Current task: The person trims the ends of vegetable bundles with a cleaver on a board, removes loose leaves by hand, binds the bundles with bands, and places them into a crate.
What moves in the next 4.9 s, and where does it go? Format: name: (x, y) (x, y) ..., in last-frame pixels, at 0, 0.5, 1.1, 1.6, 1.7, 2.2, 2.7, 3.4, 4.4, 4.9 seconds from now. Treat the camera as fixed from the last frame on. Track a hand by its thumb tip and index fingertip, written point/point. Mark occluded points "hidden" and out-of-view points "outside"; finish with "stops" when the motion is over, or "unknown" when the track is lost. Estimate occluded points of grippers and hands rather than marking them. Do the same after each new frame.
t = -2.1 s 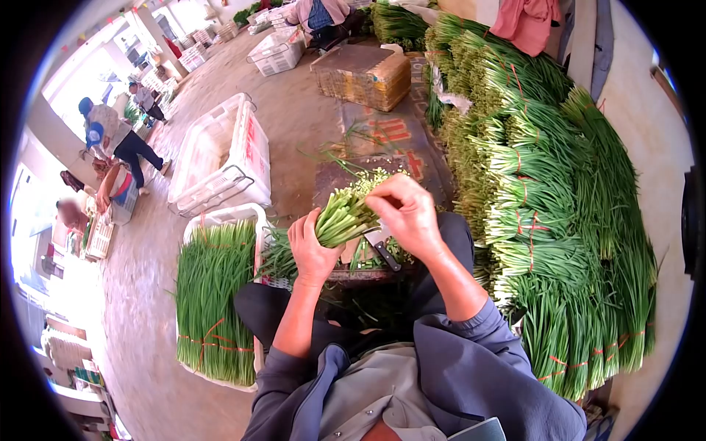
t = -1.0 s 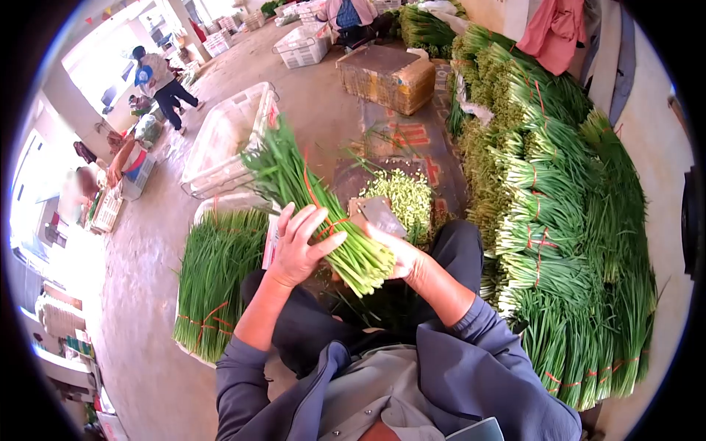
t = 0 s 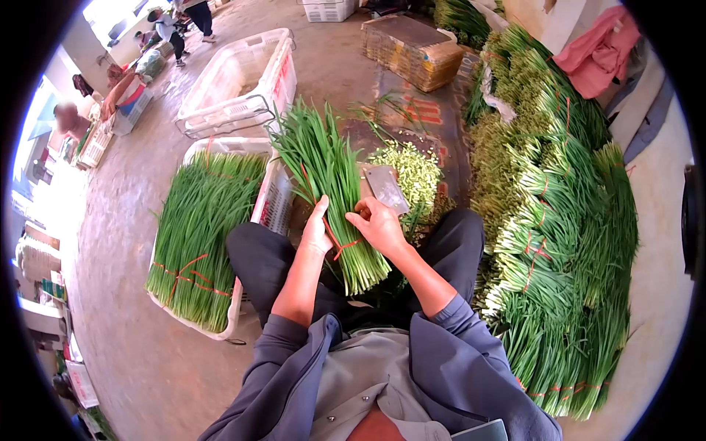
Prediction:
green chive bundle with red band: (334, 204) (323, 200) (324, 198) (302, 198) (302, 194) (336, 196) (340, 196) (351, 196) (351, 201) (330, 205)
left hand: (325, 195)/(342, 191) (312, 196)/(331, 190) (323, 201)/(334, 198) (291, 190)/(308, 184) (293, 191)/(309, 184) (331, 216)/(331, 202) (341, 220)/(339, 212) (352, 230)/(348, 219) (352, 230)/(347, 222) (313, 199)/(332, 192)
right hand: (351, 217)/(361, 210) (327, 211)/(336, 210) (328, 211)/(333, 203) (341, 304)/(345, 299) (351, 251)/(355, 254) (347, 200)/(357, 180) (350, 181)/(358, 154) (342, 161)/(346, 153) (327, 177)/(331, 184) (354, 227)/(364, 209)

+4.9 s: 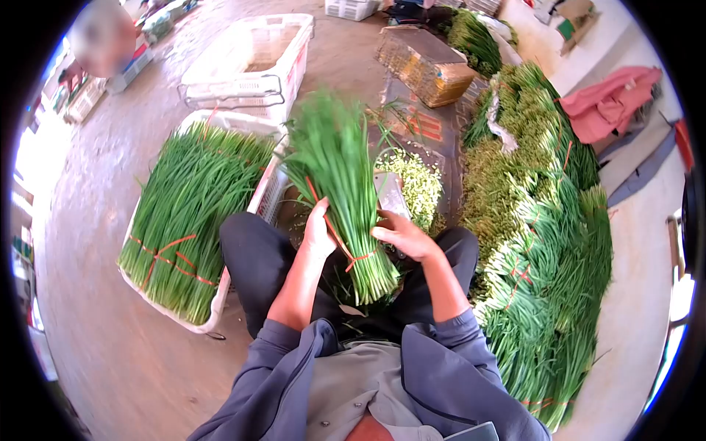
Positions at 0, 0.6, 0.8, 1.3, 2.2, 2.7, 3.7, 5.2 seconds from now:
green chive bundle with red band: (346, 204) (346, 208) (338, 205) (325, 198) (329, 189) (338, 194) (349, 208) (334, 206)
left hand: (329, 195)/(350, 191) (336, 210)/(338, 202) (331, 207)/(332, 200) (326, 207)/(323, 196) (328, 203)/(323, 191) (325, 205)/(323, 193) (332, 212)/(330, 200) (325, 214)/(326, 207)
right hand: (373, 231)/(377, 213) (340, 248)/(364, 213) (345, 242)/(369, 211) (340, 228)/(346, 218) (352, 232)/(379, 196) (357, 216)/(368, 210) (364, 220)/(370, 213) (416, 250)/(404, 246)

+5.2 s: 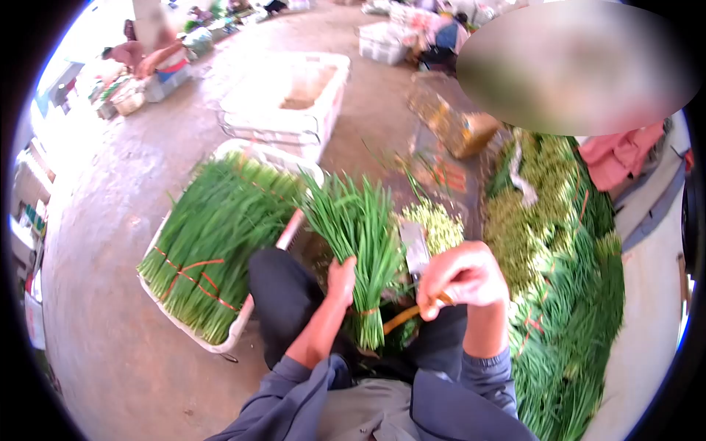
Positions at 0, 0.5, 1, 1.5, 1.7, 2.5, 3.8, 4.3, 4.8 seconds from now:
green chive bundle with red band: (362, 251) (359, 250) (376, 259) (374, 256) (377, 251) (376, 246) (376, 252) (379, 252) (385, 253)
left hand: (352, 258)/(353, 251) (345, 253)/(348, 247) (349, 250)/(356, 245) (365, 256)/(357, 246) (375, 259)/(360, 243) (378, 268)/(349, 241) (379, 269)/(361, 251) (383, 272)/(366, 254) (385, 278)/(365, 249)
right hand: (443, 299)/(433, 295) (396, 247)/(423, 227) (387, 268)/(389, 262) (380, 272)/(386, 264) (378, 276)/(388, 264) (400, 248)/(406, 240) (462, 227)/(458, 231) (413, 243)/(410, 239) (408, 223)/(407, 212)

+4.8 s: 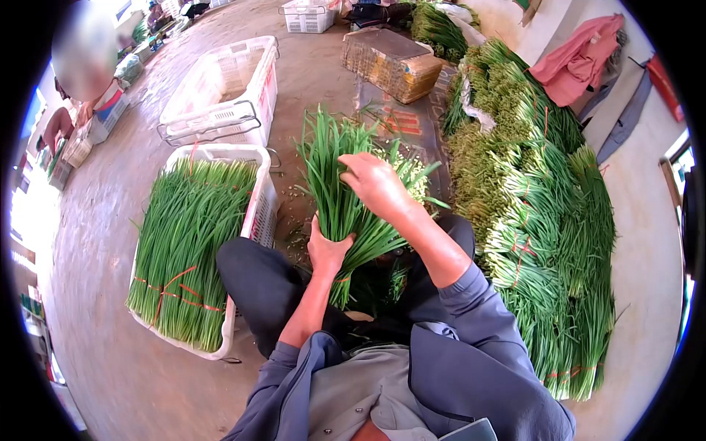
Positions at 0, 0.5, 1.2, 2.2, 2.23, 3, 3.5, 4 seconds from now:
green chive bundle with red band: (344, 209) (316, 209) (343, 217) (329, 209) (330, 208) (333, 210) stops
left hand: (351, 235)/(323, 211) (314, 212)/(308, 205) (295, 218)/(321, 210) (341, 229)/(333, 219) (342, 229)/(333, 219) (348, 234)/(339, 226) stops
right hand: (351, 171)/(348, 160) (462, 154)/(449, 159) (339, 248)/(340, 223) (330, 226)/(330, 220) (328, 224)/(326, 217) (327, 216)/(327, 204) (326, 220)/(325, 214) (320, 225)/(320, 221)

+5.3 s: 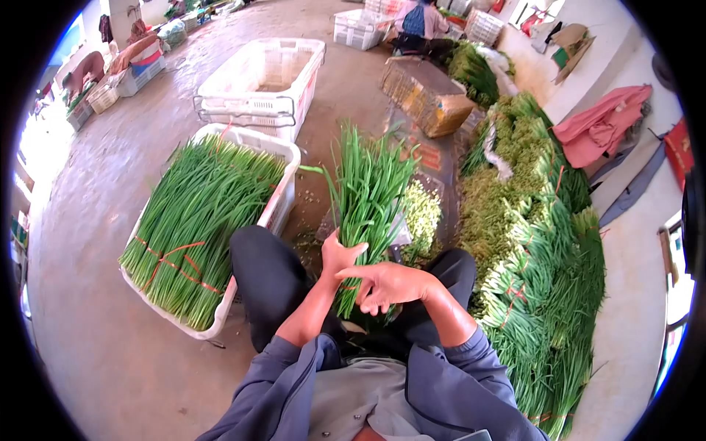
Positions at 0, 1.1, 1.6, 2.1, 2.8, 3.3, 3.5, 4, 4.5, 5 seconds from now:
green chive bundle with red band: (364, 220) (380, 223) (386, 224) (381, 236) (326, 212) (283, 221) (285, 267) (218, 250) (252, 218) (219, 179)
left hand: (362, 245)/(355, 232) (370, 255)/(363, 237) (370, 254)/(366, 236) (374, 255)/(367, 236) (307, 205)/(322, 195) (271, 285)/(264, 275) (301, 338)/(264, 268) (225, 245)/(205, 213) (271, 187)/(262, 177) (263, 186)/(256, 174)
right hand: (361, 303)/(343, 287) (419, 125)/(412, 142) (380, 141)/(393, 144) (344, 200)/(337, 190) (414, 236)/(413, 204) (326, 235)/(302, 234) (305, 270)/(288, 270) (383, 226)/(345, 258) (422, 264)/(385, 273) (439, 291)/(430, 296)

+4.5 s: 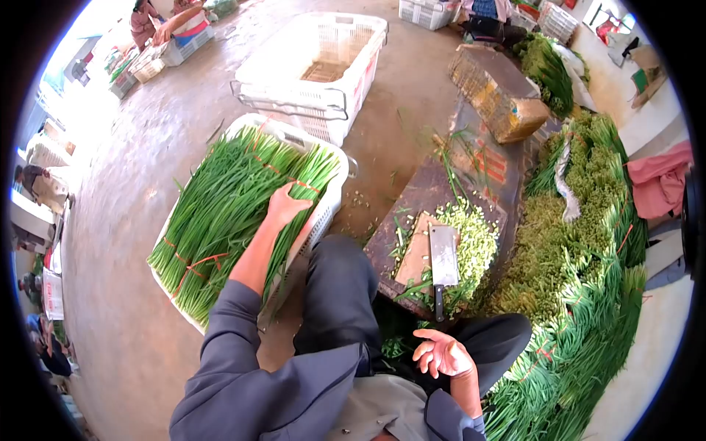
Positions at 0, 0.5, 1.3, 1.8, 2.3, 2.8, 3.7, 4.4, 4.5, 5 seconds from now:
green chive bundle with red band: (289, 226) (254, 177) (268, 199) stops
green chive bundle with red band: (510, 424) (510, 424) (482, 433) (497, 440) (519, 352) (413, 260) (397, 257) stops
steel cleaver with black handle: (443, 262) (443, 262) (443, 262) (443, 262) (444, 264) (444, 266) (466, 283) (459, 273) (455, 255) (447, 233)
left hand: (310, 203)/(301, 188) (303, 196)/(296, 180) (334, 188)/(324, 162) (436, 262)/(442, 216) (524, 368)/(563, 356) (416, 268)/(423, 229) (433, 274)/(432, 240) (433, 270)/(434, 244) (433, 268)/(434, 244) (438, 272)/(439, 239)
right hand: (456, 341)/(417, 333) (463, 374)/(453, 373) outside outside (557, 340)/(522, 329) (435, 291)/(446, 282) (465, 316)/(472, 305) (459, 308)/(464, 305) (454, 290)/(459, 288) (445, 267)/(450, 267)

